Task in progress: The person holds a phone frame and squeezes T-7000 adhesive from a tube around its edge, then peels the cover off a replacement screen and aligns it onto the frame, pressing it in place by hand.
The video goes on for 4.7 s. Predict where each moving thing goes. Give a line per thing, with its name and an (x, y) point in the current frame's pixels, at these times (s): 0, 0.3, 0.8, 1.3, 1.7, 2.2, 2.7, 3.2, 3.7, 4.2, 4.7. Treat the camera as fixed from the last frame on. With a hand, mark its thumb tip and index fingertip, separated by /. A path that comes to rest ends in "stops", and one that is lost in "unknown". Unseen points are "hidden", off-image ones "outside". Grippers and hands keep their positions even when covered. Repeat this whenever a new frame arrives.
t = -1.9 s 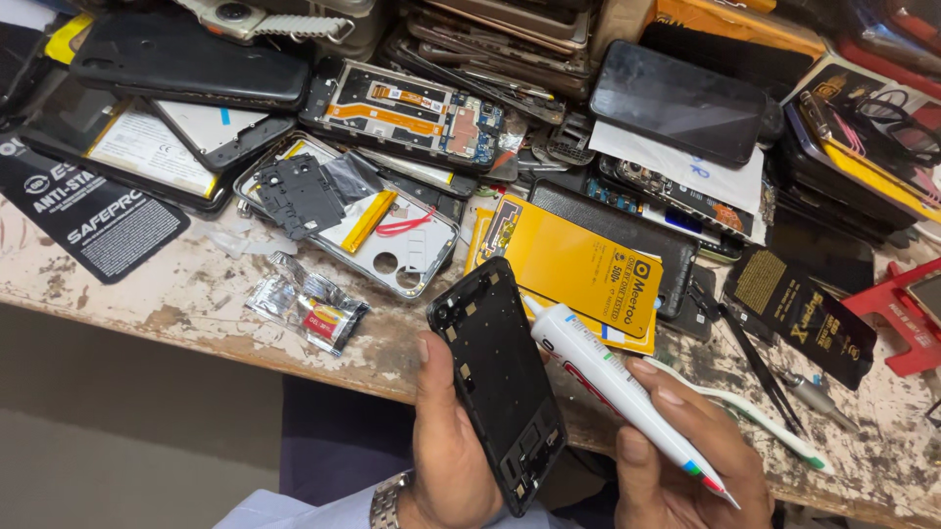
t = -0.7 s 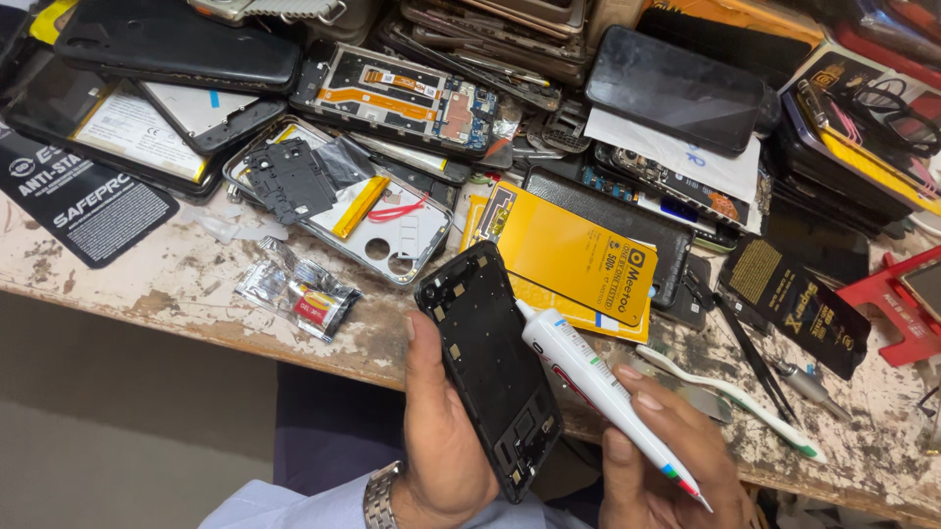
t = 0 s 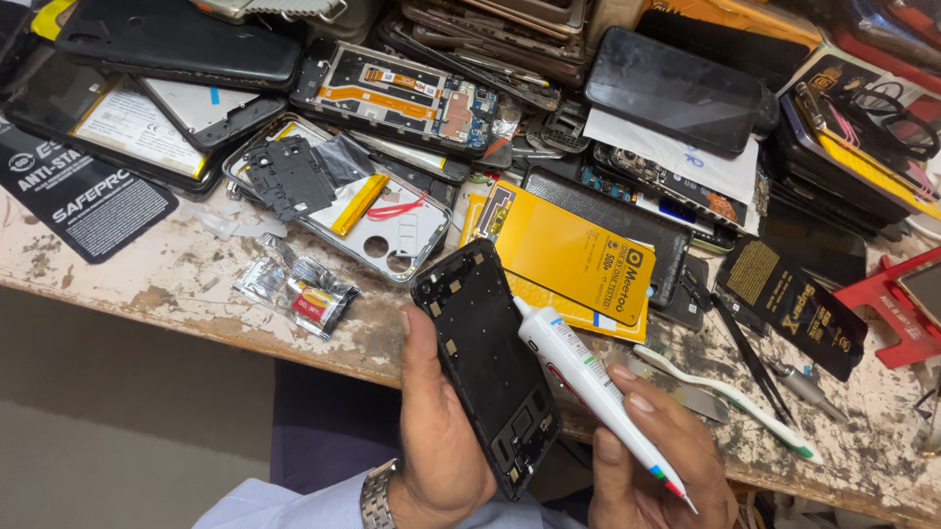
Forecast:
white T-7000 adhesive tube: (598, 400) (599, 403) (600, 413) (608, 425) (614, 442) (621, 455) (624, 464) (631, 474) (637, 487) (639, 495) (640, 505)
left hand: (409, 313)/(514, 285) (410, 311)/(513, 286) (413, 318)/(518, 291) (412, 316)/(505, 299) (410, 319)/(510, 311) (412, 322)/(507, 308) (411, 321)/(506, 305) (413, 321)/(507, 301) (415, 321)/(505, 295) (416, 321)/(502, 290) (418, 325)/(509, 302)
right hand: (606, 418)/(638, 396) (609, 420)/(639, 399) (611, 434)/(640, 411) (619, 444)/(645, 426) (622, 459)/(651, 440) (630, 472)/(657, 454) (632, 480)/(662, 463) (638, 495)/(665, 477) (645, 508)/(672, 491) (647, 516)/(672, 499) (647, 527)/(673, 509)

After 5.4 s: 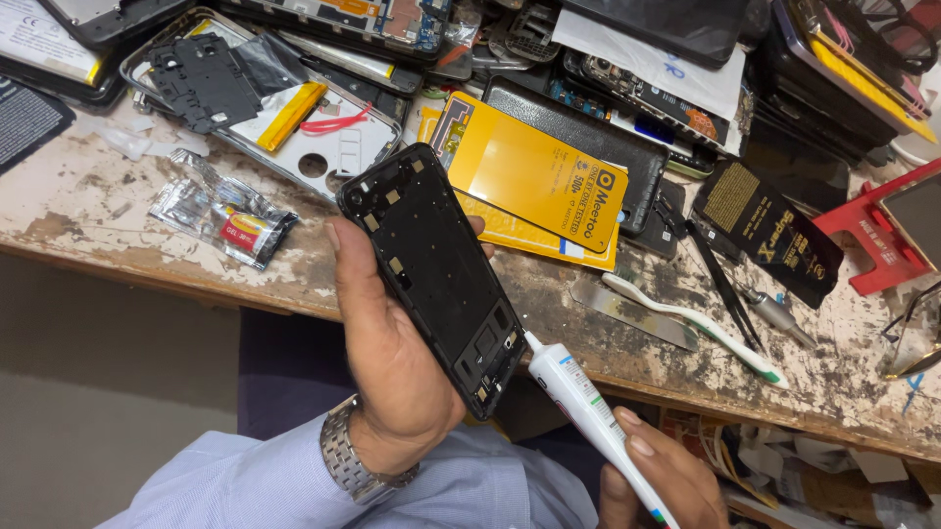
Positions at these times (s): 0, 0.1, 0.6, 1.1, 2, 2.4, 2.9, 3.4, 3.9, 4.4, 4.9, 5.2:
black phone frame: (432, 279) (431, 279) (427, 281) (426, 281) (426, 277) (425, 278) (454, 297) (497, 361) (494, 373) (482, 378) (450, 371) (452, 378)
white T-7000 adhesive tube: (603, 435) (603, 437) (607, 443) (611, 448) (623, 457) (612, 468) (741, 432) (720, 375) (710, 377) (662, 353) stops
left hand: (329, 231)/(442, 205) (331, 234)/(438, 205) (325, 239)/(432, 202) (321, 241)/(439, 215) (319, 239)/(433, 203) (318, 240)/(429, 197) (337, 192)/(487, 169) (393, 214)/(573, 221) (398, 224)/(567, 229) (377, 245)/(556, 232) (328, 225)/(533, 214) (329, 230)/(534, 222)
right hand: (607, 456)/(635, 436) (608, 459)/(637, 438) (615, 466)/(642, 444) (622, 470)/(646, 447) (640, 475)/(658, 450) (633, 490)/(655, 467) (784, 473)/(792, 443) (762, 412)/(777, 371) (755, 412)/(770, 373) (721, 381)/(690, 337) (713, 391)/(700, 345) (712, 393)/(700, 346)

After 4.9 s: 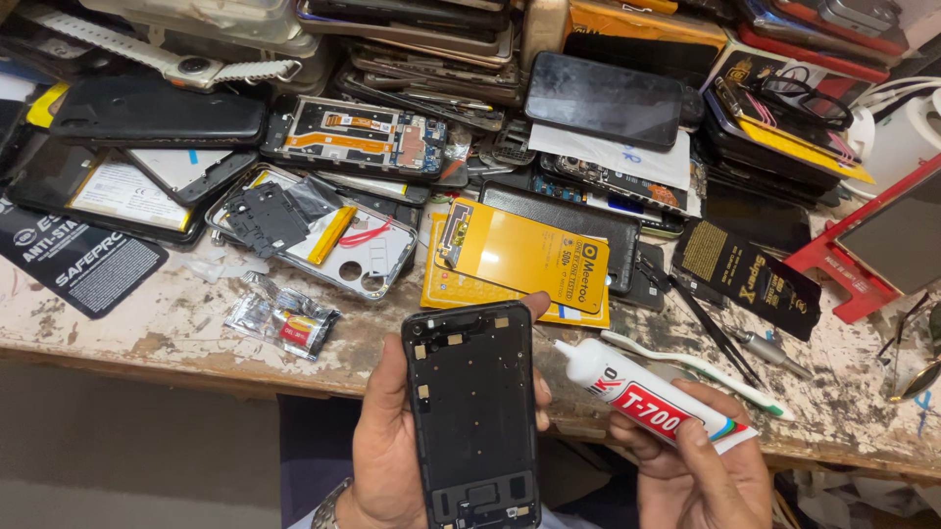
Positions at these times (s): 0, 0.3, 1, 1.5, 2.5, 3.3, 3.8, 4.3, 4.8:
black phone frame: (473, 420) (475, 425) (465, 425) (477, 435) (478, 445) (460, 437) (468, 434) stops
white T-7000 adhesive tube: (651, 397) (652, 399) (661, 407) (631, 410) (571, 412) (664, 402) (667, 415) stops
left hand: (383, 327)/(519, 302) (384, 331)/(520, 307) (377, 326)/(511, 304) (399, 338)/(506, 339) (408, 347)/(516, 342) (378, 339)/(501, 321) (376, 326)/(518, 307) (382, 330)/(515, 308) (381, 335)/(512, 312)
right hand: (696, 423)/(681, 385) (696, 425)/(681, 386) (694, 431)/(694, 399) (648, 442)/(671, 414) (585, 444)/(607, 414) (695, 430)/(707, 401) (705, 442)/(714, 420) stops

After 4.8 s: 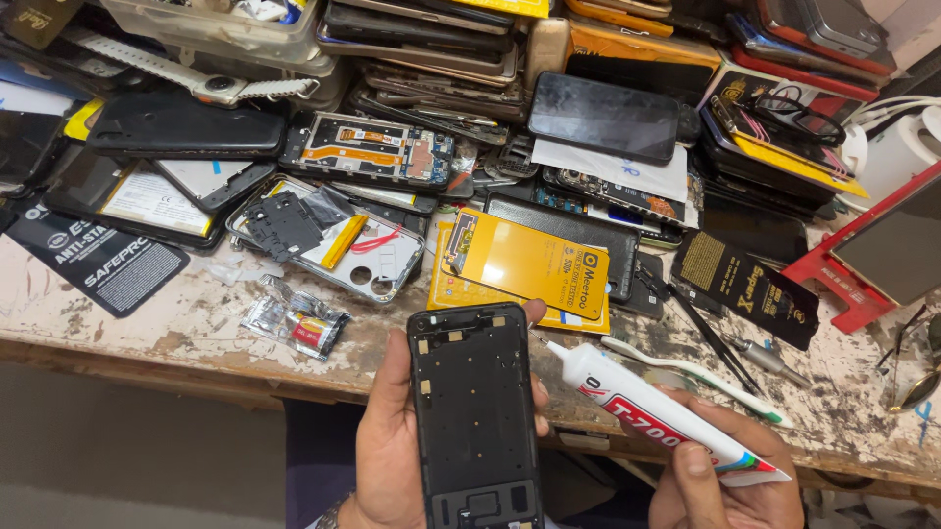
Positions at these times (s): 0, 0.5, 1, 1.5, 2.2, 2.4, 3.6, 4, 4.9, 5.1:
black phone frame: (475, 423) (469, 421) (325, 364) (330, 357) (371, 367) (393, 371) (498, 382) (468, 370) (514, 428) (508, 429)
white T-7000 adhesive tube: (662, 414) (629, 398) (343, 15) outside outside stops
yellow-backed replacement screen: (526, 263) (526, 263) (526, 263) (526, 263) (526, 263) (526, 263) (513, 422) (505, 365) (531, 346) (537, 344)
left hand: (393, 326)/(513, 306) (383, 349)/(515, 332) (221, 335)/(329, 282) (225, 330)/(338, 276) (250, 308)/(382, 263) (282, 306)/(404, 265) (485, 386)/(594, 402) (464, 364)/(576, 352) (512, 359)/(570, 348) (511, 361)/(574, 355)
right hand: (697, 436)/(707, 411) (644, 415)/(649, 384) outside outside (518, 243)/(524, 193) (536, 308)/(537, 225) (658, 445)/(621, 349) (645, 414)/(674, 353) (613, 441)/(614, 398) (608, 439)/(612, 398)

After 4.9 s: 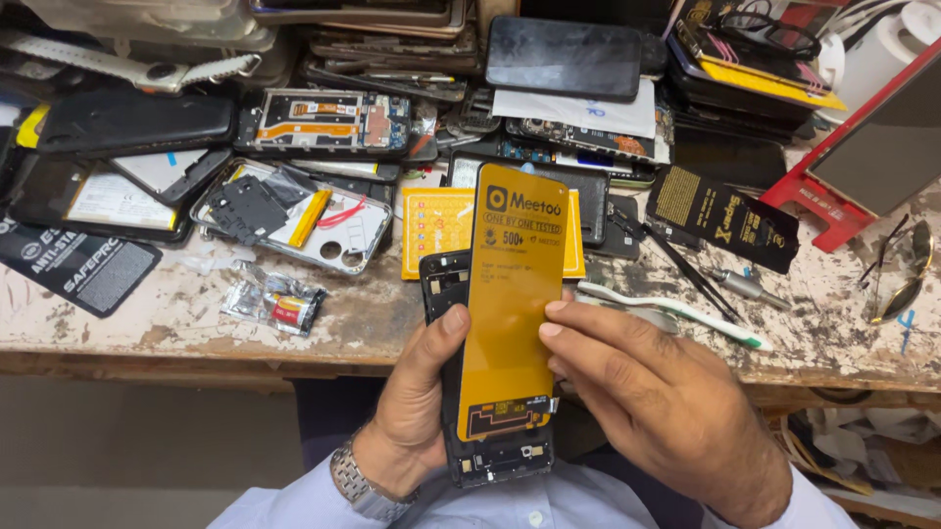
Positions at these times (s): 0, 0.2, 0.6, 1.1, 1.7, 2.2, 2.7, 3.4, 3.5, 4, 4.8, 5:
black phone frame: (468, 375) (462, 376) (467, 384) (489, 392) (509, 389) (510, 389) (508, 390) (517, 394) (518, 395) (520, 390) (514, 390) (522, 389)
yellow-backed replacement screen: (512, 301) (516, 298) (519, 303) (538, 313) (544, 315) (542, 312) (537, 307) (536, 316) (533, 317) (537, 311) (531, 312) (528, 314)
left hand: (455, 309)/(522, 294) (454, 311)/(526, 299) (462, 313)/(537, 295) (485, 330)/(531, 305) (510, 345)/(543, 310) (512, 343)/(548, 312) (506, 337)/(539, 309) (517, 342)/(543, 309) (519, 344)/(544, 309) (521, 342)/(549, 310) stops
right hand: (558, 375)/(549, 333) (555, 374)/(548, 333) (561, 364)/(556, 325) (534, 397)/(558, 326) (531, 403)/(567, 322) (537, 397)/(568, 321) (536, 373)/(562, 322) (552, 366)/(565, 334) (555, 373)/(566, 335) (546, 389)/(568, 335) (546, 382)/(560, 335) (551, 380)/(563, 330)

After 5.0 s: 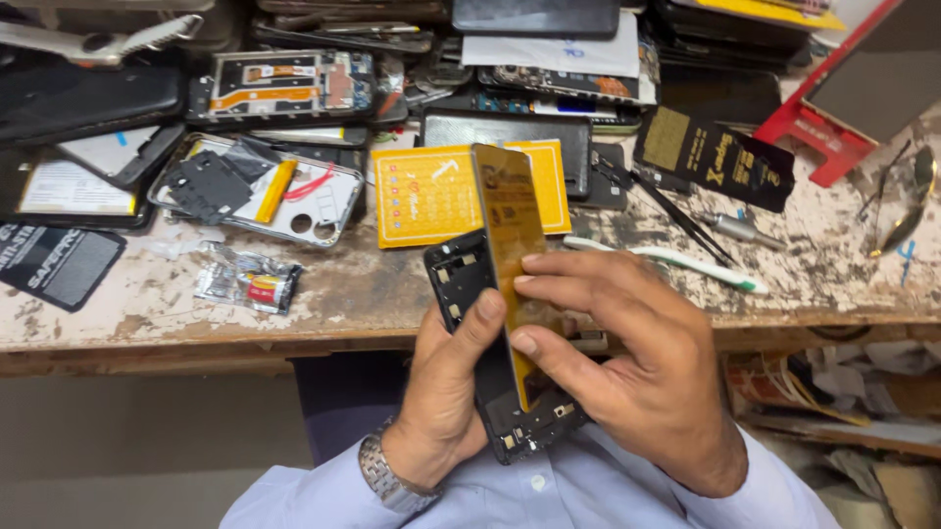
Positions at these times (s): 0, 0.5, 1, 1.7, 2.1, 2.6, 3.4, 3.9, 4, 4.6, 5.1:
black phone frame: (498, 350) (503, 342) (501, 344) (470, 363) (426, 360) (436, 337) (469, 318) (422, 284) (417, 284) (394, 272) (394, 250)
yellow-backed replacement screen: (515, 275) (525, 267) (522, 262) (507, 289) (461, 285) (476, 260) (690, 168) (651, 265) (648, 270) (649, 232) (630, 278)
clear protective film: hidden hidden (535, 276) (612, 158) outside (536, 44) stops
left hand: (486, 295)/(516, 268) (489, 286)/(520, 258) (495, 287)/(520, 263) (460, 297)/(520, 258) (397, 295)/(476, 243) (414, 279)/(493, 243) (381, 260)/(496, 234) (312, 223)/(436, 195) (312, 223)/(433, 195) (297, 229)/(416, 189) (297, 213)/(417, 166)
right hand: (523, 338)/(533, 283) (529, 337)/(539, 274) (528, 324)/(536, 285) (670, 114)/(659, 117) outside (528, 217)/(515, 212) (728, 151)/(680, 148) (714, 234)/(631, 191) (713, 240)/(631, 201) (664, 262)/(614, 219) (641, 297)/(621, 263)

